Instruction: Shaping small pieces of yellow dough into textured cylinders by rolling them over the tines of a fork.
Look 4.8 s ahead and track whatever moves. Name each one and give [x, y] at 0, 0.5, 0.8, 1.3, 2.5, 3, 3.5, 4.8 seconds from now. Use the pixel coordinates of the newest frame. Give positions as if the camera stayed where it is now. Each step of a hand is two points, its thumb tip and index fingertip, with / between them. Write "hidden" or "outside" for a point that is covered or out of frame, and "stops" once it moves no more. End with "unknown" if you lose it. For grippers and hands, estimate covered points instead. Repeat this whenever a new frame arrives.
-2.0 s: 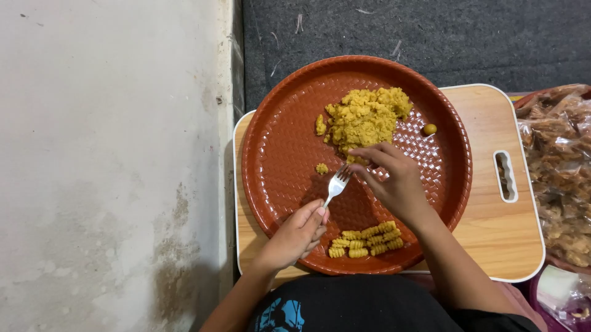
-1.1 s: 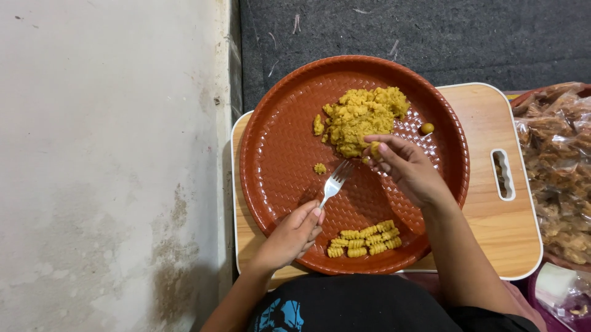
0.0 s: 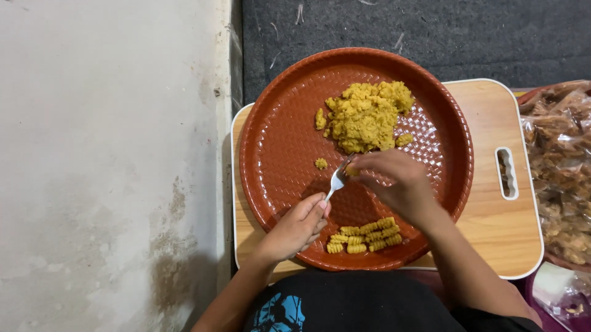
metal fork: [332, 190] [334, 189] [336, 191] [335, 191] [337, 192] [338, 193] [338, 193] [341, 199]
small yellow dough piece: [352, 170] [348, 170] [352, 170] [352, 168] [351, 171] [352, 171] [353, 172] [361, 179]
left hand: [322, 203]/[329, 216] [322, 204]/[329, 217] [325, 207]/[332, 221] [330, 207]/[328, 223] [332, 209]/[329, 226] [325, 206]/[333, 219] [326, 207]/[333, 220] [325, 215]/[329, 228]
right hand: [355, 177]/[349, 168] [340, 181]/[353, 135] [342, 174]/[351, 137] [346, 166]/[353, 138] [348, 161]/[366, 133] [349, 162]/[369, 132] [351, 163]/[369, 129] [352, 208]/[337, 159]

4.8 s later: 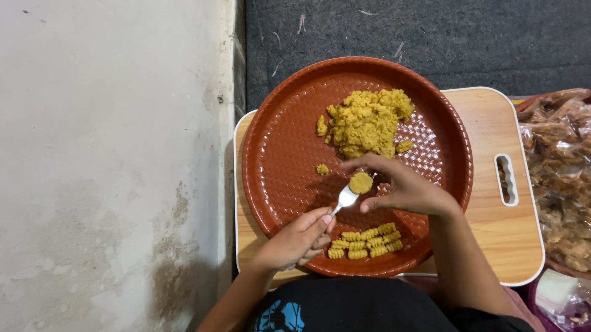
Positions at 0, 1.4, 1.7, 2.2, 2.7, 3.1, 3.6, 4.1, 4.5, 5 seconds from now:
small yellow dough piece: [361, 184] [360, 186] [352, 173] [360, 176] [353, 176] [352, 173] [352, 173] [356, 172] [350, 170] [352, 169]
right hand: [352, 212]/[338, 164] [366, 207]/[338, 165] [345, 184]/[346, 151] [345, 177]/[349, 149] [352, 169]/[359, 140] [337, 183]/[362, 143] [337, 191]/[356, 143] [348, 177]/[354, 145] [346, 183]/[353, 173] [352, 178]/[347, 173]

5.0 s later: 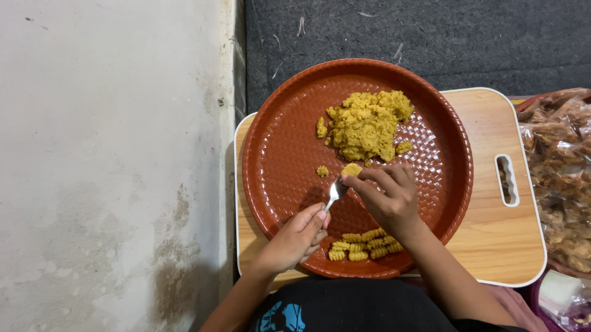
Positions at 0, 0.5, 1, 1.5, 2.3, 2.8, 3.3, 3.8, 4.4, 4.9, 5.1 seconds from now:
right hand: [351, 179]/[346, 175] [345, 179]/[349, 171] [346, 177]/[352, 168] [345, 178]/[350, 168] [349, 175]/[355, 165] [352, 170]/[358, 161] [355, 172]/[357, 164] [362, 167]/[359, 160] [356, 173]/[357, 160] [358, 175]/[356, 157] [362, 167]/[353, 160]

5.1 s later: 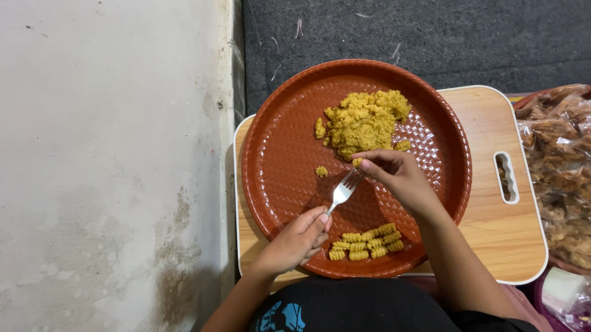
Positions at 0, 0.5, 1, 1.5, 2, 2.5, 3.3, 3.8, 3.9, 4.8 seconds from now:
metal fork: [337, 201] [323, 198] [314, 195] [318, 198] [322, 199] [321, 196] [313, 194] [289, 185] [286, 182] [291, 172]
small yellow dough piece: [403, 146] [403, 146] [403, 146] [403, 146] [403, 145] [403, 140] [396, 138] [400, 134] [399, 136] [405, 140]
small yellow dough piece: [357, 163] [371, 165] [411, 224] [409, 234] stops
left hand: [330, 216]/[326, 233] [309, 213]/[315, 225] [302, 211]/[308, 224] [307, 214]/[314, 228] [311, 215]/[318, 228] [311, 210]/[318, 222] [303, 208]/[310, 220] [290, 208]/[294, 216] [287, 205]/[291, 211] [283, 190]/[283, 191]
right hand: [360, 165]/[351, 158] [378, 161]/[366, 156] [410, 236]/[401, 221] [410, 243]/[397, 223] [401, 162]/[397, 140] [404, 135]/[393, 126] [395, 137]/[395, 129] [394, 137]/[395, 122] [392, 136]/[390, 124] [403, 133]/[396, 143]

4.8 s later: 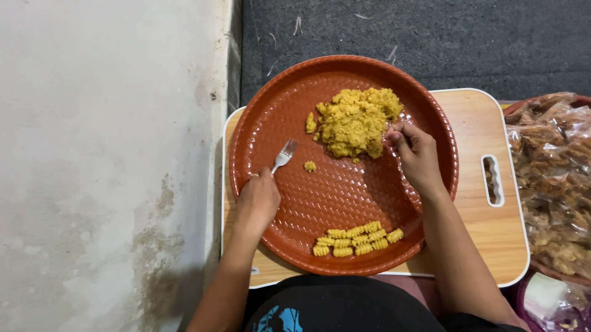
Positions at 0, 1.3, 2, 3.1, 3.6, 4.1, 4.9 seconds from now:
left hand: [269, 182]/[269, 183] [354, 119]/[374, 96] [326, 201]/[346, 146] [323, 194]/[347, 118] [320, 145]/[354, 100] [328, 140]/[360, 118] [324, 133]/[353, 118]
right hand: [390, 128]/[383, 138] [307, 191]/[303, 126] [322, 190]/[307, 151] [318, 210]/[303, 148] [320, 213]/[307, 137] [314, 218]/[297, 153] [334, 200]/[321, 133]

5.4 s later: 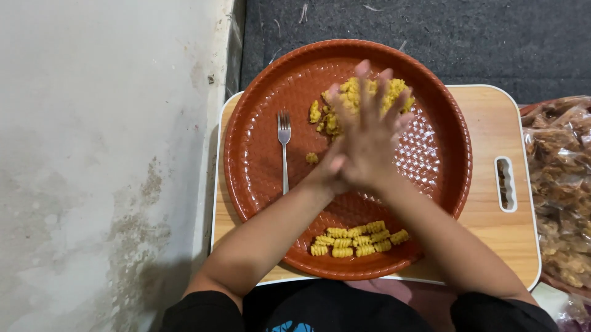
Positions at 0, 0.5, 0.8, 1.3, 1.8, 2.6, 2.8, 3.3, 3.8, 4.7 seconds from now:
small yellow dough piece: hidden hidden hidden hidden [336, 136] [420, 148] [420, 148] [423, 149] [426, 149] hidden
left hand: [336, 125]/[384, 81] [345, 127]/[377, 94] [368, 121]/[386, 104] [326, 175]/[330, 109] [341, 117]/[364, 86] [314, 120]/[310, 96] [316, 126]/[320, 103] [306, 118]/[314, 118] [347, 108]/[357, 93] [331, 119]/[343, 81]
right hand: [329, 162]/[338, 89] [308, 223]/[283, 169] [304, 245]/[272, 183] [330, 209]/[306, 149] [335, 152]/[344, 128] [427, 148]/[423, 143] [398, 131]/[411, 111] [366, 90]/[366, 76] [357, 99]/[349, 81] [368, 97]/[367, 90]

